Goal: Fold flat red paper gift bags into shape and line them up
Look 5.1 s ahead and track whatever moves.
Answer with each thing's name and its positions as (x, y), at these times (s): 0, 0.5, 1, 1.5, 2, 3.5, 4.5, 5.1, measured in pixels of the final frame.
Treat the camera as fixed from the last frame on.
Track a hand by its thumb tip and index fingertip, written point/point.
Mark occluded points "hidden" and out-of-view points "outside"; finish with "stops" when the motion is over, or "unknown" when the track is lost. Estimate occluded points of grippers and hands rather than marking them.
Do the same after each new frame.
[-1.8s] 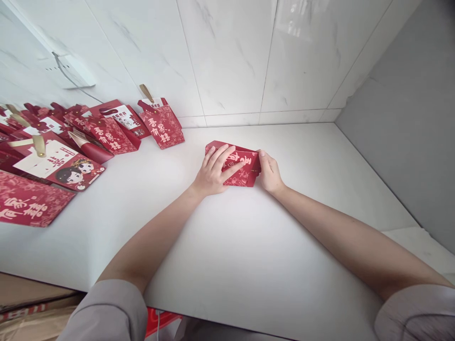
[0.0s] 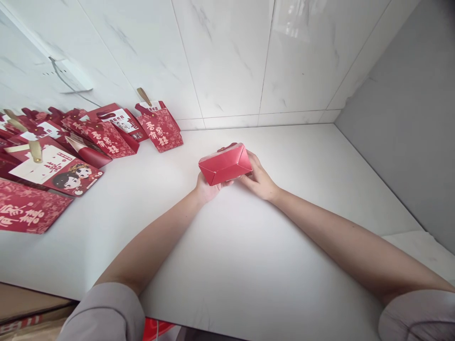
red floral paper gift bag: (225, 163) (229, 164) (224, 162) (224, 166) (224, 168) (227, 153) (226, 152) (221, 153)
left hand: (218, 160)/(225, 155) (220, 158)/(225, 149) (218, 156)/(222, 144) (221, 158)/(227, 149) (222, 158)/(228, 151) (214, 155)/(217, 151) (225, 165)/(220, 147) (219, 162)/(211, 155)
right hand: (236, 176)/(235, 152) (232, 188)/(250, 142) (231, 189)/(239, 150) (232, 193)/(236, 161) (231, 194)/(235, 161) (237, 170)/(242, 147) (236, 173)/(236, 153) (232, 194)/(224, 190)

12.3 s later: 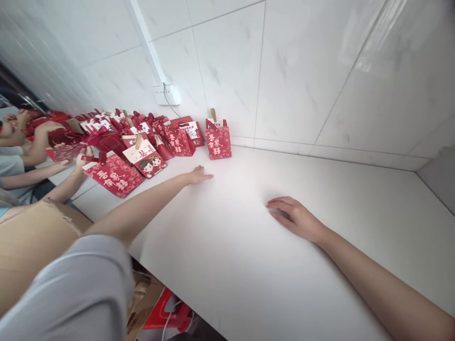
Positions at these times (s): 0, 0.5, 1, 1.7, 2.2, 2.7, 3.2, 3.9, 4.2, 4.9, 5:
red floral paper gift bag: (219, 142) (219, 141) (268, 172) (276, 177) (281, 187) (273, 182) stops
left hand: (213, 176)/(205, 167) (219, 145)/(209, 140) (259, 178)/(260, 174) (262, 176)/(265, 177) (269, 191)/(267, 183) (267, 193)/(275, 195) (271, 194)/(275, 195) (275, 196)/(280, 196) stops
right hand: (275, 215)/(267, 210) (272, 211)/(264, 206) (283, 193)/(294, 170) (284, 193)/(285, 178) (286, 197)/(294, 177) (286, 200)/(279, 197) (282, 201)/(278, 197) (284, 204)/(274, 202) (284, 204)/(274, 203) (279, 205)/(274, 202) (279, 205)/(274, 202)

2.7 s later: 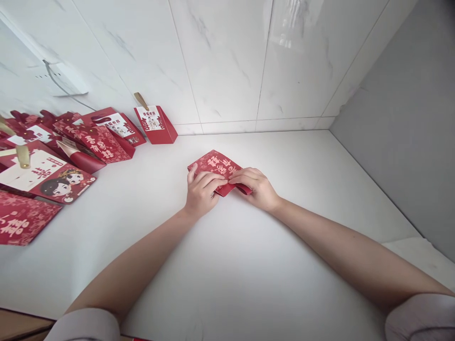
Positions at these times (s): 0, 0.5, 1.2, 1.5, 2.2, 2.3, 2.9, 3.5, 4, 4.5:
left hand: (218, 184)/(226, 184) (222, 184)/(225, 184) (225, 186)/(230, 184) stops
right hand: (237, 186)/(229, 186) (233, 188)/(228, 186) (235, 192)/(224, 192) (235, 191)/(225, 193) (231, 193)/(226, 192) stops

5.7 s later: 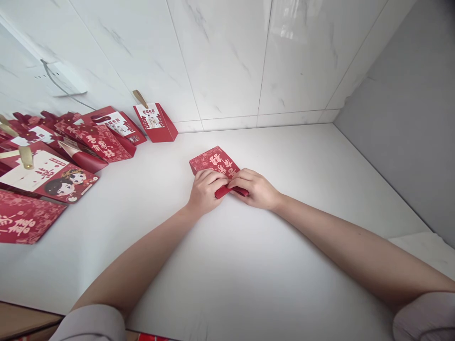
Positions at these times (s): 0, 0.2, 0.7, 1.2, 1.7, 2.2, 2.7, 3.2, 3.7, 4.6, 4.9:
red floral paper gift bag: (217, 168) (217, 168) (217, 167) (218, 169) (221, 172) (221, 172) (210, 153) (222, 167) stops
left hand: (228, 185)/(229, 185) (228, 185)/(230, 185) (228, 185)/(229, 185) (227, 184)/(230, 182) (226, 185)/(231, 183) (226, 186)/(229, 183) (207, 164)/(204, 158) (218, 172)/(219, 166) stops
right hand: (232, 192)/(228, 191) (232, 192)/(228, 191) (232, 191)/(229, 191) (235, 188)/(228, 189) (237, 196)/(224, 194) (231, 192)/(230, 170) (235, 179)/(237, 153) (232, 184)/(232, 168) stops

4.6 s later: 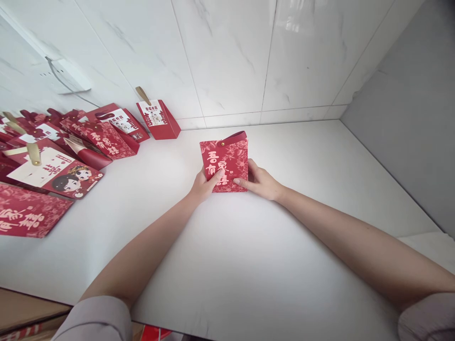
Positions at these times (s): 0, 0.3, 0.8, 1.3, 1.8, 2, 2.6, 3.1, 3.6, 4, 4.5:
red floral paper gift bag: (225, 164) (225, 163) (225, 164) (218, 155) (225, 163) stops
left hand: (223, 170)/(223, 164) (223, 170)/(223, 164) (223, 170)/(222, 163) (204, 157)/(213, 152) (203, 163)/(227, 168) (208, 167)/(231, 173) (213, 164)/(227, 173) stops
right hand: (235, 180)/(237, 167) (235, 180)/(236, 166) (235, 180)/(236, 166) (235, 191)/(233, 154) (236, 178)/(234, 170) (236, 179)/(235, 173) (234, 181)/(233, 165) stops

